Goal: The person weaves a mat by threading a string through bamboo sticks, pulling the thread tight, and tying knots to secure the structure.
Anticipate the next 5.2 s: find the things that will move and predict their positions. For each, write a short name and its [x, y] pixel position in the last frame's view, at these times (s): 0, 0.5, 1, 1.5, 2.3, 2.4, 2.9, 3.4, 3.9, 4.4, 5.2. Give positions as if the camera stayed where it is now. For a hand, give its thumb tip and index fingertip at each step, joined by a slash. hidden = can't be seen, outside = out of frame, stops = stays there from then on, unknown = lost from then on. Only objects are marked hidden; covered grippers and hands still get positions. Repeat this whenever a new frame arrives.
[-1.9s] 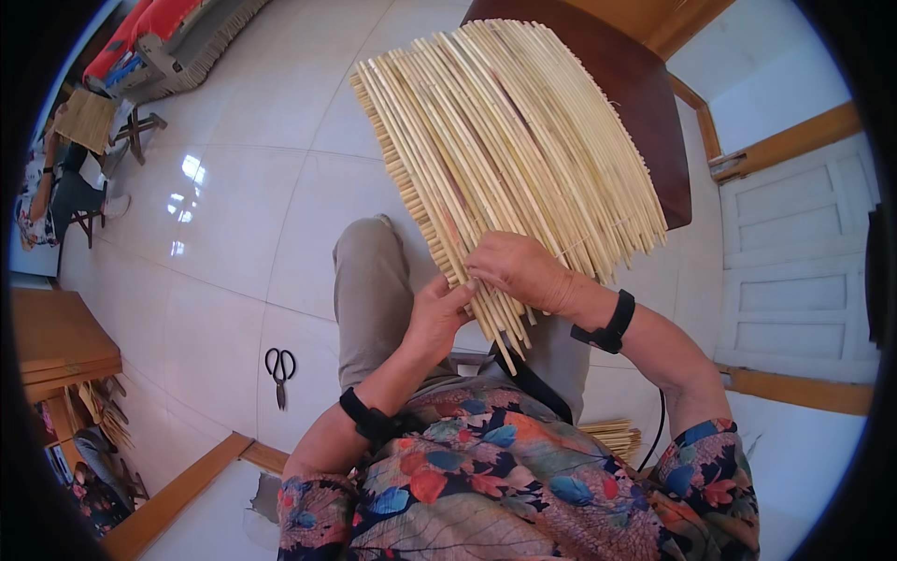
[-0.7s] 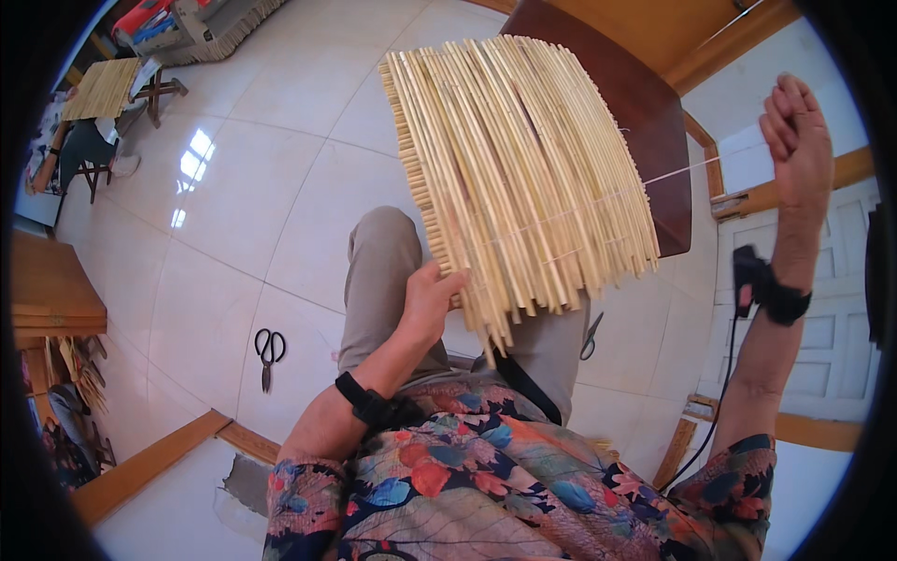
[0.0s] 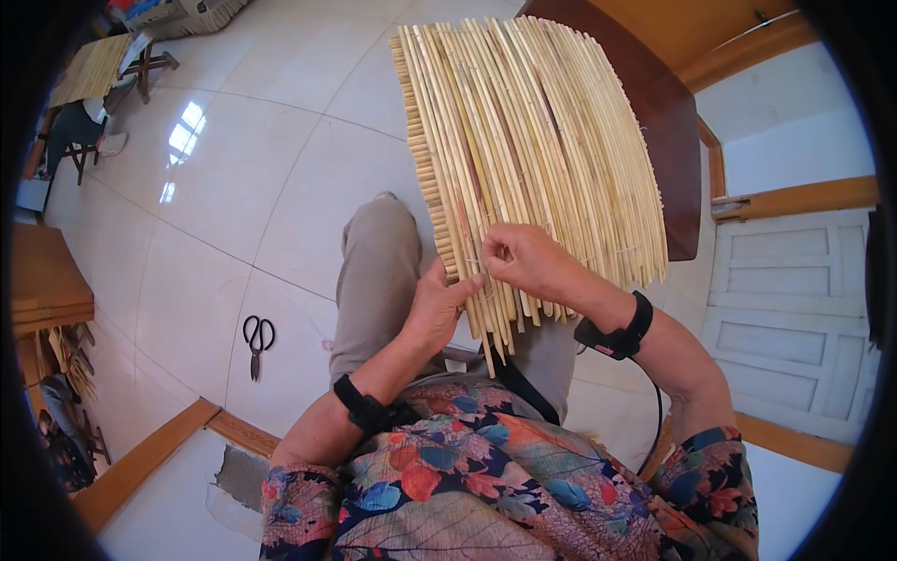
bamboo stick mat: [527, 161] [526, 162] [540, 179] [555, 216] [553, 207] [550, 207] [549, 206] [550, 206] [546, 195] [562, 192] [582, 190]
thin white string: [475, 264] [479, 277] [488, 251] [513, 274] [464, 254] [463, 255] [466, 257] [469, 257] [466, 252] [483, 257] [498, 261]
left hand: [479, 278]/[474, 252] [477, 278]/[474, 256] [458, 265]/[461, 238] [442, 287]/[448, 268] [446, 293]/[456, 268] [444, 292]/[455, 266] [449, 291]/[458, 267] [456, 291]/[462, 269] [456, 292]/[463, 268] [467, 297]/[474, 269] [481, 304]/[485, 273]
right hand: [487, 260]/[493, 252] [486, 279]/[496, 279] [530, 248]/[521, 253] [553, 263]/[537, 259] [480, 260]/[476, 255] [480, 261]/[475, 256] [490, 259]/[485, 254] [494, 256]/[499, 257] [485, 258]/[479, 246] [515, 267]/[491, 246] [541, 270]/[514, 256]

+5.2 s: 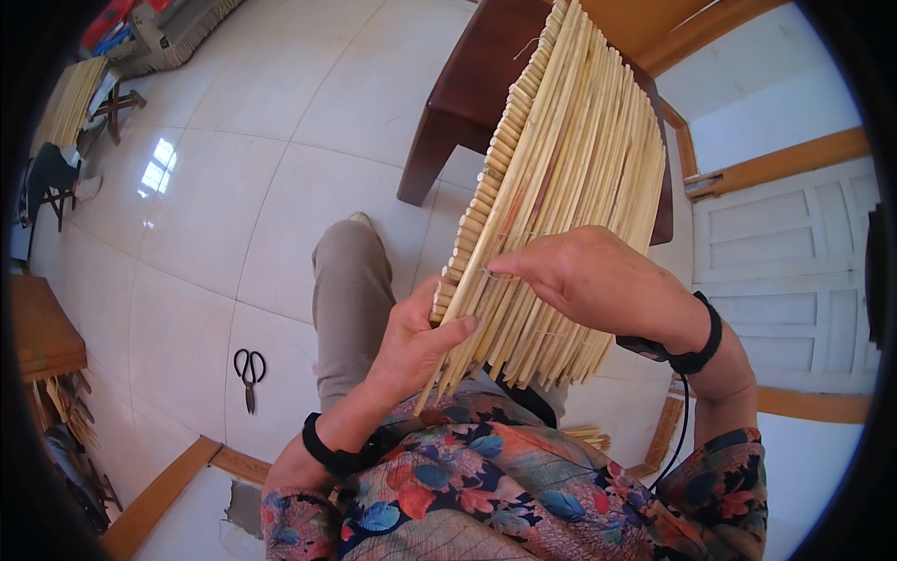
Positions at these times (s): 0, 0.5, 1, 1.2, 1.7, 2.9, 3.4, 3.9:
bamboo stick mat: [563, 189] [574, 192] [584, 199] [620, 216] [742, 306] [720, 356] [719, 349] [719, 348]
left hand: [473, 318]/[474, 286] [480, 311]/[482, 277] [489, 325]/[489, 291] [528, 348]/[528, 294] [609, 398]/[647, 348] [586, 443]/[643, 403] [580, 436]/[640, 394] [581, 433]/[637, 393]
right hand: [532, 277]/[502, 265] [531, 280]/[504, 264] [555, 291]/[530, 279] [608, 333]/[593, 319] [679, 422]/[681, 399] [647, 462]/[647, 446] [644, 454]/[647, 440] [647, 449]/[649, 436]

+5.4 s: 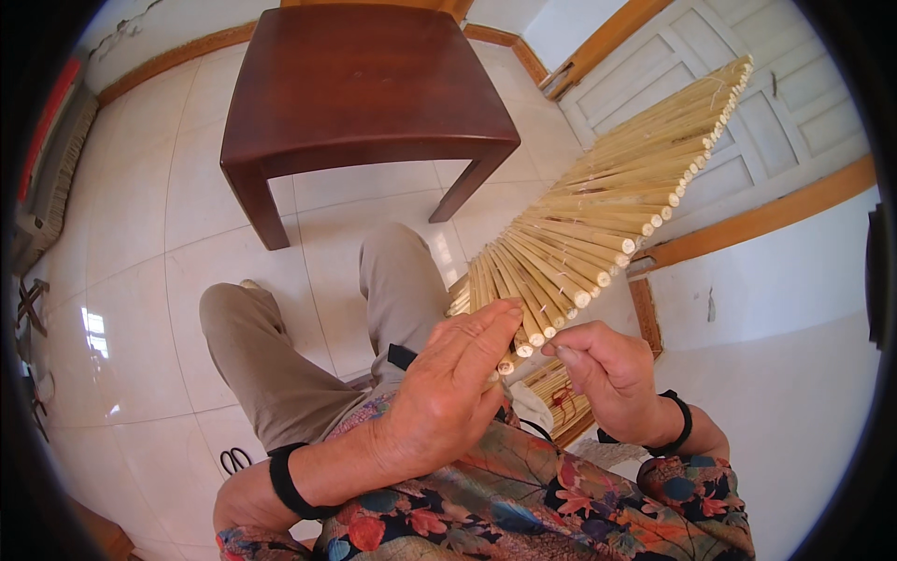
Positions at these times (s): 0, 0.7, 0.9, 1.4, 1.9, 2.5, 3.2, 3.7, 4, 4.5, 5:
bamboo stick mat: [596, 217] [599, 223] [599, 221] [602, 258] [605, 255] [613, 230] [609, 223] [600, 219] [600, 219] [611, 205] [665, 223]
thin white string: hidden hidden hidden hidden hidden [573, 389] [590, 327] [580, 322] [576, 329] [563, 324] hidden
left hand: [485, 382]/[513, 310] [484, 373]/[520, 317] [484, 378]/[513, 308] [475, 404]/[506, 353] [487, 399]/[526, 345] [493, 372]/[530, 309] [516, 347]/[552, 290] [515, 346]/[547, 286] [519, 342]/[551, 285] [515, 327]/[542, 278] [577, 388]/[651, 346]
right hand: [565, 358]/[553, 344] [562, 355]/[552, 344] [561, 345]/[544, 337] [549, 399]/[540, 385] [565, 393]/[551, 382] [560, 346]/[549, 346] [576, 286]/[574, 313] [578, 281]/[566, 307] [579, 282]/[565, 307] [570, 270]/[550, 287] [686, 274]/[663, 235]

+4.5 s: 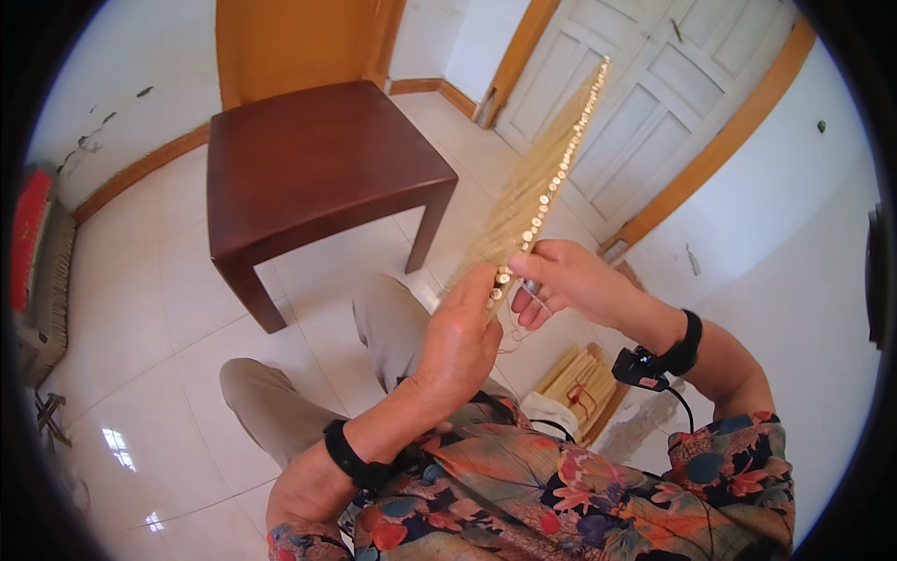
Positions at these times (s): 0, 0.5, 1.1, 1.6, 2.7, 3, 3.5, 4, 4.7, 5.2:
bamboo stick mat: [530, 196] [574, 191] [305, 240] [287, 269] [281, 270] [272, 270] [269, 270] [267, 265] [273, 263] [279, 262]
thin white string: [527, 306] hidden hidden hidden [350, 352] [372, 191] [364, 280] [370, 309] [379, 313] [377, 317]
left hand: [487, 322]/[494, 273] [538, 339]/[580, 282] [333, 387]/[327, 342] [328, 398]/[324, 364] [330, 393]/[328, 360] [327, 393]/[325, 360] [344, 412]/[319, 378] [343, 402]/[333, 369] [368, 444]/[357, 414] [330, 388]/[325, 370]
right hand: [513, 259]/[508, 281] [622, 227]/[591, 204] [335, 261]/[312, 260] [387, 376]/[385, 370] [334, 293]/[342, 314] [356, 58]/[342, 77] [355, 357]/[344, 351] [365, 364]/[372, 352] [377, 292]/[368, 284] [390, 289]/[358, 270]

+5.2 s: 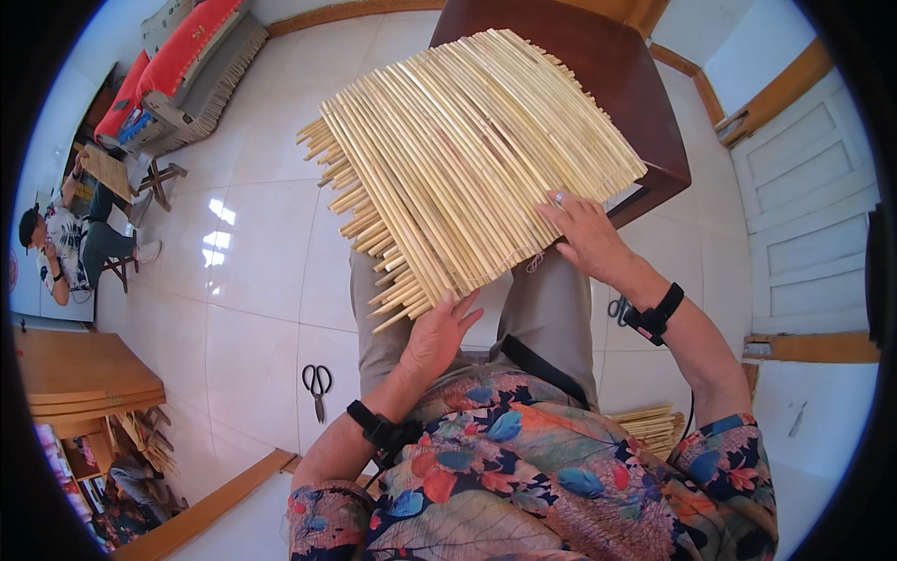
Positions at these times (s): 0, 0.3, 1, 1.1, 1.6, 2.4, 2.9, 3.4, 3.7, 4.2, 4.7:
bamboo stick mat: [471, 157] [480, 166] [484, 176] [487, 173] [482, 168] [481, 168] [488, 173] stops
thin white string: [534, 261] [517, 271] [500, 290] [498, 292] hidden hidden [453, 274] [442, 289] [460, 303] [501, 300] [455, 299]
left hand: [450, 295]/[457, 275] [417, 285]/[435, 266] [424, 293]/[428, 277] [429, 293]/[430, 275] [430, 293]/[432, 274] [402, 294]/[423, 274] [414, 296]/[422, 278] [414, 296]/[421, 277] [417, 296]/[423, 277] [414, 291]/[422, 273] [421, 296]/[431, 277]
right hand: [562, 243]/[543, 208] [559, 254]/[540, 230] [549, 287]/[535, 263] [550, 288]/[535, 263] [463, 322]/[424, 288] [437, 319]/[401, 287] [466, 269]/[448, 239] [459, 289]/[462, 285] [471, 305]/[476, 306] [494, 339]/[493, 333] [466, 307]/[466, 298]

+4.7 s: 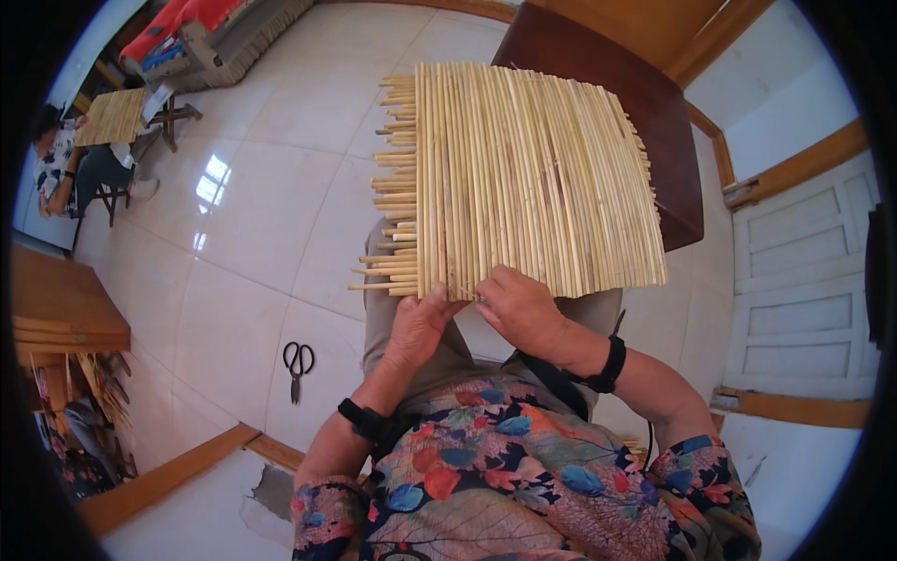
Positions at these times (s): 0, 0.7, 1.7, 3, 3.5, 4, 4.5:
bamboo stick mat: [530, 180] [525, 182] [525, 180] [521, 185] [513, 182] [504, 181] [503, 182]
thin white string: [474, 296] [490, 331] [582, 297] [594, 205] [516, 225] stops
left hand: [438, 286]/[449, 270] [432, 293]/[435, 275] [439, 288]/[433, 265] [441, 287]/[445, 270] [452, 296]/[454, 273] stops
right hand: [482, 305]/[486, 296] [516, 358]/[512, 352] [697, 308]/[695, 312] [741, 136]/[729, 129] [478, 278]/[475, 269] [474, 290]/[471, 287] [486, 297]/[469, 287]

